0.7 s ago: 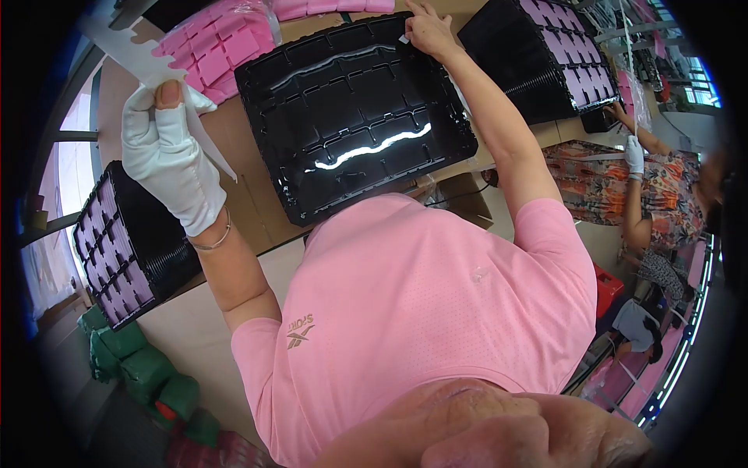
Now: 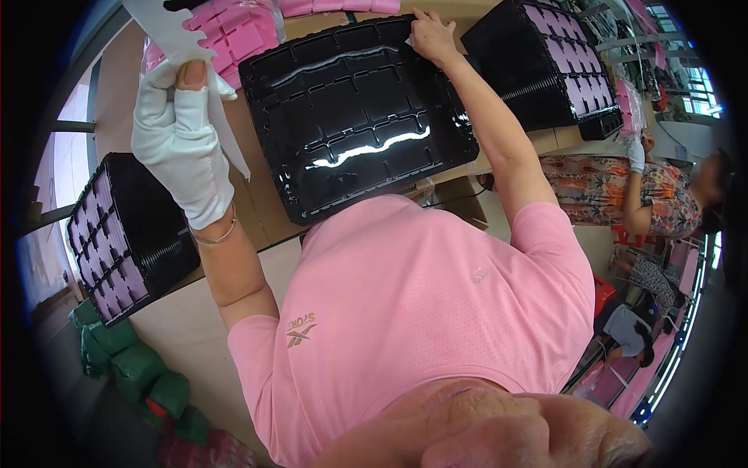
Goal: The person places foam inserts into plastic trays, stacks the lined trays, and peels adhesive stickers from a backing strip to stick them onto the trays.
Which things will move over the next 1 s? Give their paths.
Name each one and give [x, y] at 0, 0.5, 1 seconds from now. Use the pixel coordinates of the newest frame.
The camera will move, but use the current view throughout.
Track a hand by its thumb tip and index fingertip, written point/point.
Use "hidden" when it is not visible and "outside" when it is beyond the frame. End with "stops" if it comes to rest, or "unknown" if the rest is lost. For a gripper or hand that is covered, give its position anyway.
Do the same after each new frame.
white sticker backing strip: [193, 58] [183, 106] [189, 113]
small white sticker piece: [409, 41] [399, 52] [395, 56]
left hand: [193, 64]/[194, 59] [177, 108]/[172, 98] [179, 113]/[170, 102]
right hand: [414, 35]/[415, 32] [405, 46]/[405, 44] [400, 60]/[402, 57]

